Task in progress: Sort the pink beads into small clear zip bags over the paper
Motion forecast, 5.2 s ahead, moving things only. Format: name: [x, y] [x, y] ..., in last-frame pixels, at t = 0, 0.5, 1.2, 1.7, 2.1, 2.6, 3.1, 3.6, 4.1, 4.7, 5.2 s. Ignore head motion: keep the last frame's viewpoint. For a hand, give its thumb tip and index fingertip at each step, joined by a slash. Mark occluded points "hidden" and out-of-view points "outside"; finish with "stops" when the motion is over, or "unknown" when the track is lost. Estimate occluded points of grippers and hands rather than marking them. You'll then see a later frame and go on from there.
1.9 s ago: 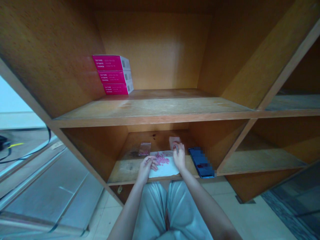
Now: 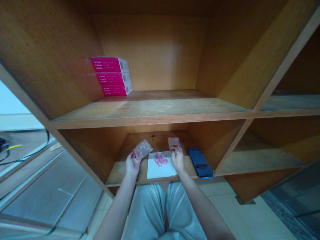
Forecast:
small clear zip bag: [142, 149] [146, 156] [147, 156] [147, 157] [146, 159] [145, 159] [145, 157] [145, 157] [146, 156] [147, 157] [144, 157]
left hand: [135, 153]/[135, 152] [140, 157]/[140, 156] [145, 158]/[142, 152] [145, 159]/[147, 157] [146, 157]/[148, 160] [145, 159]/[147, 160] [145, 159]/[147, 161] [145, 159]/[147, 160] [141, 157]/[143, 158] [141, 158]/[142, 155] [147, 159]/[148, 156]
right hand: [174, 151]/[170, 149] [171, 152]/[166, 150] [153, 154]/[153, 157] [151, 156]/[150, 159] [149, 159]/[147, 162] [148, 157]/[148, 158] [150, 155]/[150, 154] [150, 156]/[147, 156] [152, 155]/[149, 155] [153, 158]/[147, 159] [149, 158]/[145, 158]

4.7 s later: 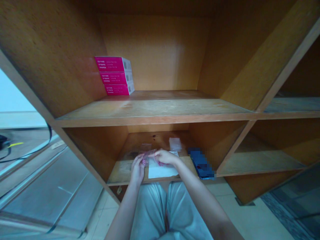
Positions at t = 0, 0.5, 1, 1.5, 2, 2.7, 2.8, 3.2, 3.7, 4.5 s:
small clear zip bag: [149, 157] [146, 156] [147, 158] [147, 158] [146, 159] [145, 158] [145, 158] [148, 158] [152, 156] [160, 156]
left hand: [143, 157]/[143, 155] [149, 159]/[149, 156] [153, 165]/[149, 150] [151, 164]/[147, 151] [151, 164]/[147, 152] [149, 160]/[147, 154] [149, 160]/[146, 154] [151, 160]/[148, 153] [156, 160]/[153, 152] [166, 161]/[163, 154]
right hand: [154, 158]/[148, 159] [150, 158]/[147, 157] [153, 162]/[148, 158] [153, 164]/[147, 158] [153, 165]/[146, 159] [169, 144]/[165, 144] [173, 146]/[167, 144] [173, 150]/[167, 148] [174, 149]/[168, 145] [171, 150]/[165, 149]

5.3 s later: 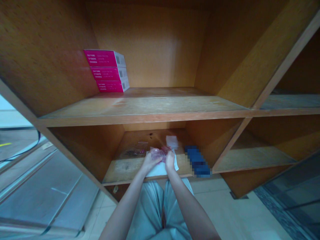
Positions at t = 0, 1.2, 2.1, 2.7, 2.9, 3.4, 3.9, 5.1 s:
small clear zip bag: [157, 155] [145, 157] [146, 157] [150, 153] [154, 152] [154, 157] [154, 157] [155, 165]
left hand: [163, 158]/[162, 153] [150, 159]/[148, 154] [150, 159]/[147, 153] [147, 157]/[148, 152] [147, 157]/[148, 154] [147, 157]/[148, 155] [148, 158]/[148, 156] [151, 159]/[152, 158]
right hand: [169, 150]/[163, 147] [168, 148]/[161, 147] [159, 152]/[157, 155] [158, 156]/[158, 156] [162, 155]/[162, 155] [163, 154]/[162, 153] [164, 154]/[163, 151] [162, 157]/[161, 158]

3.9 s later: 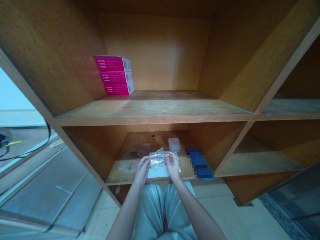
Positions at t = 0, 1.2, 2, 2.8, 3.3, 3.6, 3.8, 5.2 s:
small clear zip bag: [157, 159] [158, 166] [158, 170] [157, 171] [157, 172] [157, 172] [157, 172] [156, 169]
left hand: [151, 159]/[151, 157] [154, 160]/[154, 159] [156, 162]/[157, 162] [156, 163]/[156, 163] [156, 163]/[156, 164] [157, 163]/[157, 163] [157, 163]/[157, 162] [153, 160]/[156, 160]
right hand: [167, 156]/[166, 153] [165, 158]/[164, 160] [163, 160]/[162, 163] [159, 163]/[158, 163] [159, 163]/[158, 163] [160, 163]/[158, 164] [160, 163]/[158, 164] [160, 159]/[159, 163]

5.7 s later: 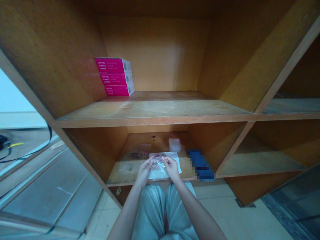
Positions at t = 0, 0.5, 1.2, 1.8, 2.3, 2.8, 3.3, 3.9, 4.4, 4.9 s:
small clear zip bag: [158, 167] [159, 164] [157, 158] [159, 155] [173, 141] [174, 144] stops
right hand: [163, 159]/[161, 162] [167, 156]/[164, 160] [164, 158]/[162, 155] [165, 157]/[162, 154] [177, 139]/[176, 137] [176, 141]/[176, 139] [177, 142]/[176, 138] [172, 154]/[169, 152] [170, 155]/[168, 154] [171, 156]/[167, 155]

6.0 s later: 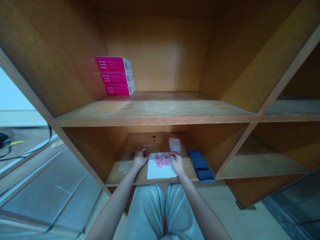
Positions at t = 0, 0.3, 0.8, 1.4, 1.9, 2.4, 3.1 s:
small clear zip bag with pink beads: [146, 149] [146, 149] [144, 150] [145, 152] [148, 153] [144, 159] [145, 159]
left hand: [148, 155]/[147, 151] [146, 154]/[147, 155] [144, 156]/[145, 156] [144, 157]/[144, 156] [147, 159]/[146, 160] stops
right hand: [171, 156]/[168, 156] [171, 156]/[168, 156] [172, 157]/[168, 156] [160, 154]/[158, 151] [150, 150]/[150, 150] [146, 158]/[145, 158] [147, 157]/[145, 158]

